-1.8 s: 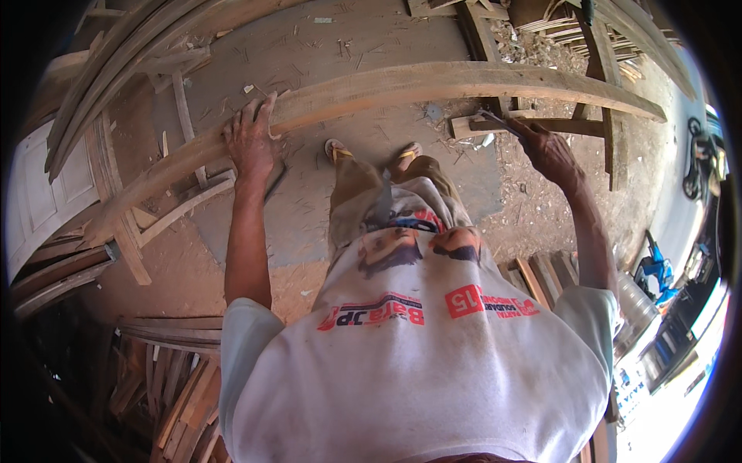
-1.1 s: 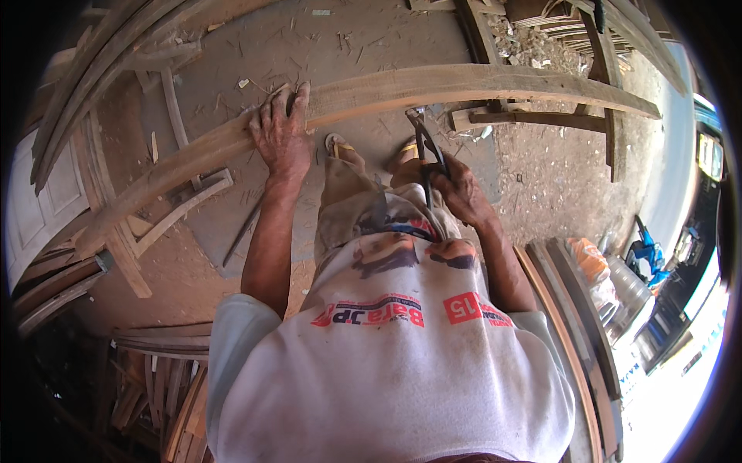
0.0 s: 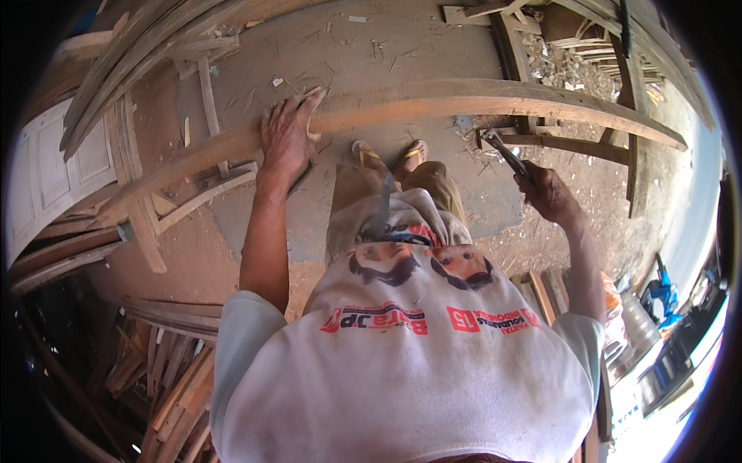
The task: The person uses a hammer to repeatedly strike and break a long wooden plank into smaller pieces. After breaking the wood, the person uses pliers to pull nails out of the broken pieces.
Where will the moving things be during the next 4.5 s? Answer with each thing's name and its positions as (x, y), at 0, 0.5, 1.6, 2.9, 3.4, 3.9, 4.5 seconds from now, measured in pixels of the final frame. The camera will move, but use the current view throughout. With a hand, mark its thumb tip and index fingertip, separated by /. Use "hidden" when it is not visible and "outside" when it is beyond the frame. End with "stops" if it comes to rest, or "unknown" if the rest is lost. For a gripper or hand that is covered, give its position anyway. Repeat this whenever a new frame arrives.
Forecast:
long wooden plank: (388, 103) (363, 86) (316, 113) (321, 115) (324, 107) (299, 116) (286, 120)
long metal pincers (pliers): (512, 161) (434, 197) (373, 184) (429, 145) (376, 192) (330, 183) (323, 183)
left hand: (316, 136)/(318, 91) (246, 144)/(239, 86) (242, 155)/(237, 121) (235, 157)/(234, 121) (233, 151)/(232, 116) (244, 151)/(239, 116) (239, 148)/(239, 118)
right hand: (517, 176)/(518, 172) (433, 210)/(424, 198) (374, 199)/(375, 173) (460, 151)/(434, 132) (382, 208)/(378, 186) (332, 202)/(335, 189) (323, 203)/(329, 188)

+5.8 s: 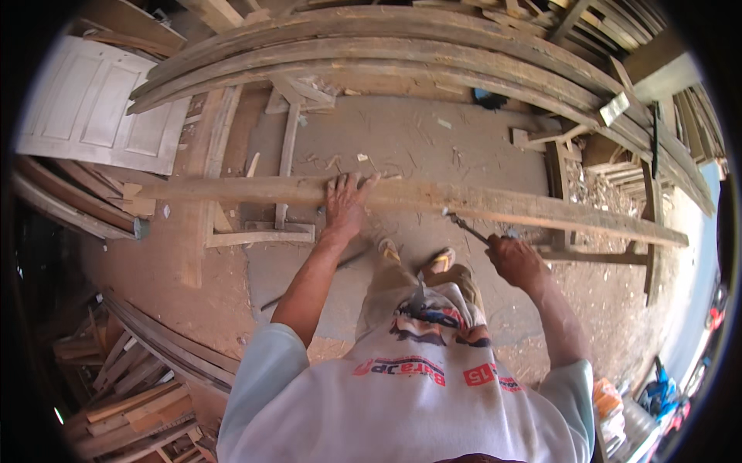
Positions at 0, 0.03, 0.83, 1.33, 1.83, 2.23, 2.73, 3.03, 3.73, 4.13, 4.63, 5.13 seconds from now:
long wooden plank: (406, 194) (406, 196) (417, 194) (439, 206) (437, 196) (422, 195) (423, 195) (436, 198) (425, 194) (404, 190) stops
long metal pincers (pliers): (478, 236) (479, 238) (480, 262) (492, 264) (446, 254) (438, 254) (458, 242) (494, 246) (400, 249) (400, 247) (438, 233) (423, 268)
left hand: (361, 201)/(375, 168) (362, 202)/(375, 170) (364, 204)/(373, 173) (347, 217)/(358, 178) (355, 208)/(369, 172) (362, 204)/(377, 173) (359, 202)/(374, 172) (356, 209)/(369, 171) (358, 205)/(373, 169) (369, 195)/(382, 170) (366, 203)/(377, 171) (338, 212)/(340, 169)
right hand: (489, 246)/(494, 241) (490, 248)/(493, 244) (486, 270)/(481, 265) (491, 274)/(488, 268) (449, 273)/(446, 261) (437, 266)/(436, 262) (459, 259)/(463, 256) (500, 259)/(501, 257) (400, 267)/(398, 257) (400, 262)/(399, 253) (448, 245)/(452, 249) (423, 274)/(420, 269)

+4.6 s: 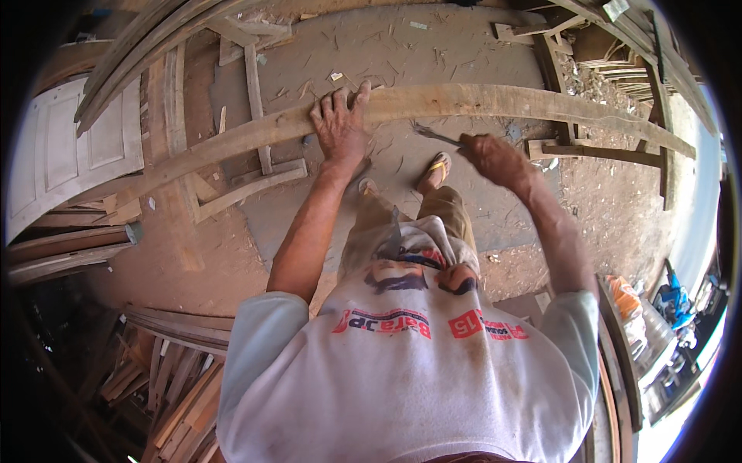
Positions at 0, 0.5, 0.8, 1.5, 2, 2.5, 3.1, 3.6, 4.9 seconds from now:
long wooden plank: (412, 102) (406, 101) (393, 97) (388, 102) (405, 97) (398, 96) (389, 98) (399, 76) (407, 75)
long metal pincers (pliers): (450, 141) (440, 182) (392, 164) (386, 166) (436, 181) (366, 168) (402, 154) (434, 201) (418, 115)
left hand: (358, 123)/(364, 85) (329, 141)/(319, 93) (301, 137)/(290, 98) (302, 138)/(289, 102) (287, 138)/(285, 100) (284, 138)/(285, 99) (297, 135)/(293, 96) (282, 122)/(285, 88) (230, 141)/(221, 117)
right hand: (464, 153)/(468, 156) (442, 189)/(437, 184) (396, 177)/(390, 164) (380, 173)/(382, 175) (430, 191)/(426, 190) (374, 180)/(363, 177) (404, 168)/(407, 165) (436, 211)/(433, 206) (408, 120)/(406, 129)

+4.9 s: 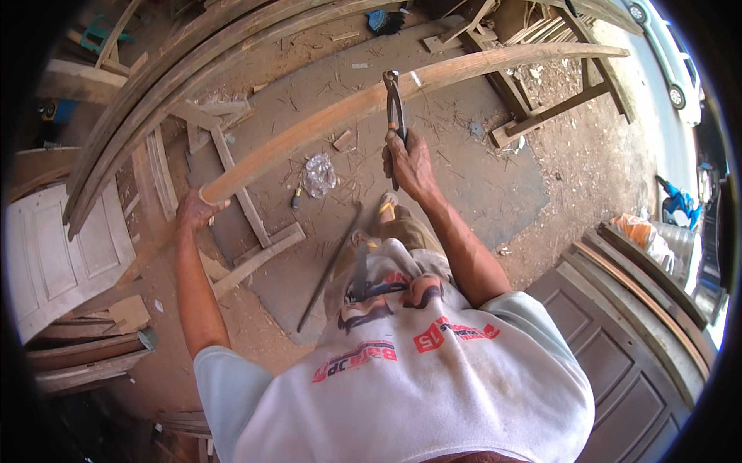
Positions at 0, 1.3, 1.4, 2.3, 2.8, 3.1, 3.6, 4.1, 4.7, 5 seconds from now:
long wooden plank: (371, 100) (356, 116) (351, 118) (341, 122) (344, 123) (354, 121) (337, 128) (313, 136) (315, 136) (331, 126)
long metal pincers (pliers): (397, 122) (406, 128) (388, 153) (342, 185) (355, 181) (387, 146) (330, 203) (297, 214) (301, 204) (344, 166)
left hand: (228, 203)/(213, 184) (223, 212)/(218, 197) (224, 210)/(219, 195) (259, 191)/(248, 160) (258, 192)/(247, 160) (255, 193)/(243, 160) (259, 194)/(244, 158) (232, 211)/(214, 174) stops
right hand: (390, 128)/(391, 139) (399, 138)/(396, 148) (385, 162)/(381, 166) (343, 193)/(350, 199) (353, 188)/(362, 200) (397, 152)/(405, 150) (339, 218)/(335, 208) (302, 231)/(301, 222) (301, 220)/(307, 219) (354, 171)/(360, 167)

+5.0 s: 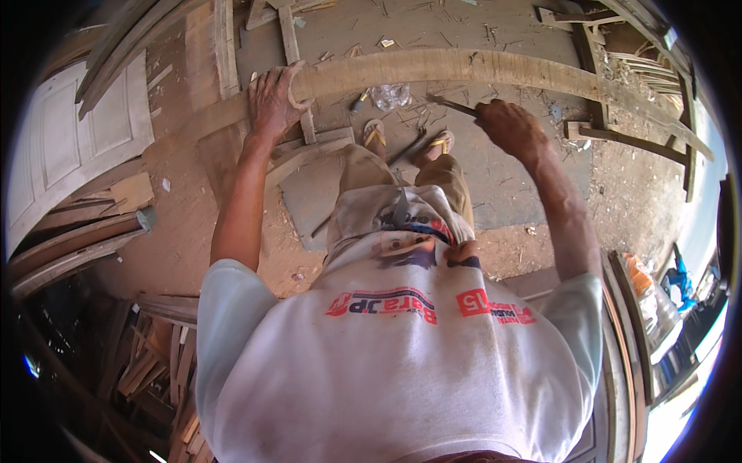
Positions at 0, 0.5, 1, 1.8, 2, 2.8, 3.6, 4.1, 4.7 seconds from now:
long wooden plank: (470, 65) (477, 64) (455, 65) (446, 76) (452, 82) (454, 80) (454, 80) (433, 82) (428, 83)
long metal pincers (pliers): (466, 110) (443, 146) (399, 123) (395, 157) (389, 156) (393, 147) (395, 154) (333, 162) (332, 160)
left hand: (308, 101)/(302, 61) (302, 101)/(292, 64) (291, 109)/(267, 68) (263, 132)/(245, 98) (298, 129)/(280, 93) (300, 127)/(279, 92) (290, 133)/(276, 93) (293, 124)/(280, 88) (293, 125)/(279, 90)
right hand: (476, 122)/(481, 119) (446, 161)/(444, 153) (390, 138)/(395, 131) (389, 166)/(391, 157) (386, 169)/(389, 164) (384, 159)/(391, 163) (402, 168)/(400, 158) (336, 180)/(337, 170) (328, 173)/(332, 170)

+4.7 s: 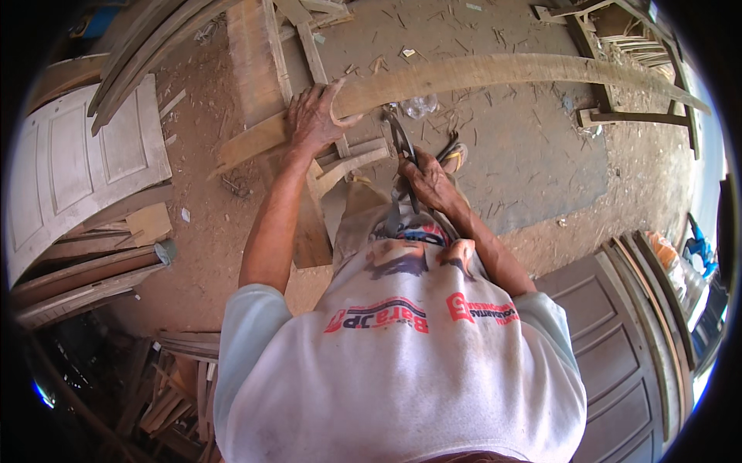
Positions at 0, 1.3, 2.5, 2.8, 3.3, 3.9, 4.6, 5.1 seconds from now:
long wooden plank: (489, 69) (554, 78) (481, 92) (481, 84) (541, 76) (580, 82) (492, 81) (489, 79)
long metal pincers (pliers): (403, 149) (468, 161) (404, 173) (406, 162) (394, 168) (408, 163) (392, 175) (396, 171)
left hand: (356, 116)/(341, 79) (362, 137)/(354, 98) (336, 144)/(328, 106) (334, 140)/(326, 97) (328, 139)/(322, 97) (322, 138)/(316, 100) (330, 141)/(325, 97) (328, 138)/(323, 94)
right hand: (403, 161)/(402, 161) (471, 178)/(471, 177) (410, 180)/(401, 175) (402, 168)/(397, 174) (395, 176)/(388, 174) (397, 186)/(398, 178) (401, 191)/(385, 183) (405, 184)/(386, 176)

